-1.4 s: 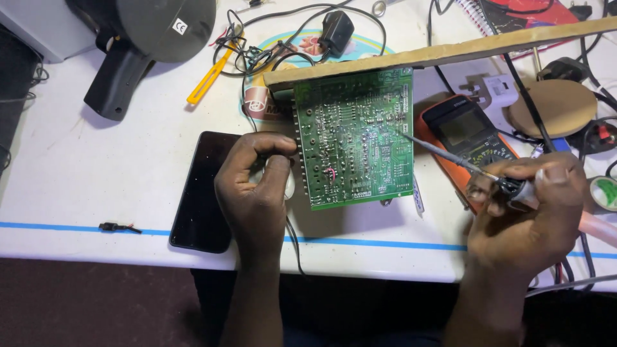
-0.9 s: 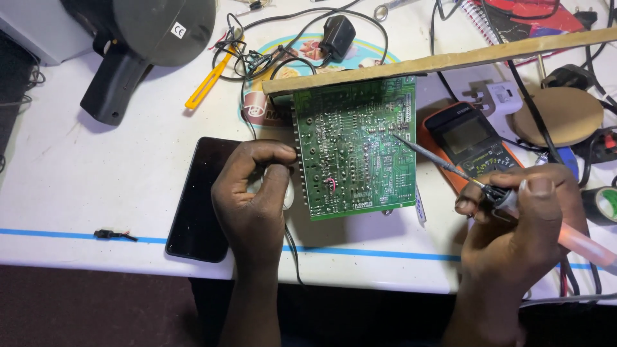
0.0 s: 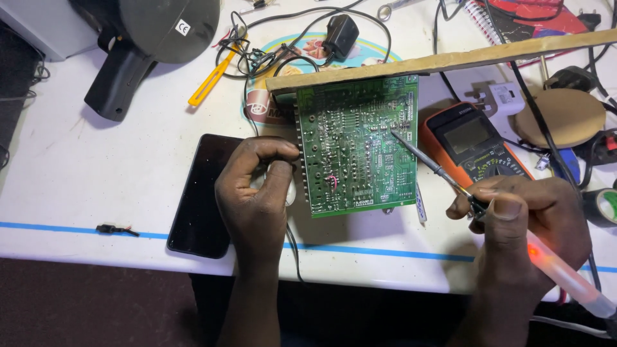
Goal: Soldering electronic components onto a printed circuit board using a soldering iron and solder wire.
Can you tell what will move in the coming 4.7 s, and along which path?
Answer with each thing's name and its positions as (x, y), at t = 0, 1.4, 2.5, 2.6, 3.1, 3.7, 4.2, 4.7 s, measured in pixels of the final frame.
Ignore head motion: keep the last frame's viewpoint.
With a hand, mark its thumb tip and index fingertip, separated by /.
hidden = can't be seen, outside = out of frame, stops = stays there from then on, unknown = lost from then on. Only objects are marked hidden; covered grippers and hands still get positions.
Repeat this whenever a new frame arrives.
soldering iron with translucent handle: (482, 209) (496, 189) (470, 205) (461, 209) (480, 192) (475, 199) (481, 192) (481, 199)
right hand: (503, 197)/(500, 203) (523, 167)/(497, 178) (489, 190)/(486, 198) (478, 204)/(478, 210) (505, 168)/(492, 183) (501, 181)/(492, 193) (506, 173)/(491, 188) (503, 181)/(490, 192)

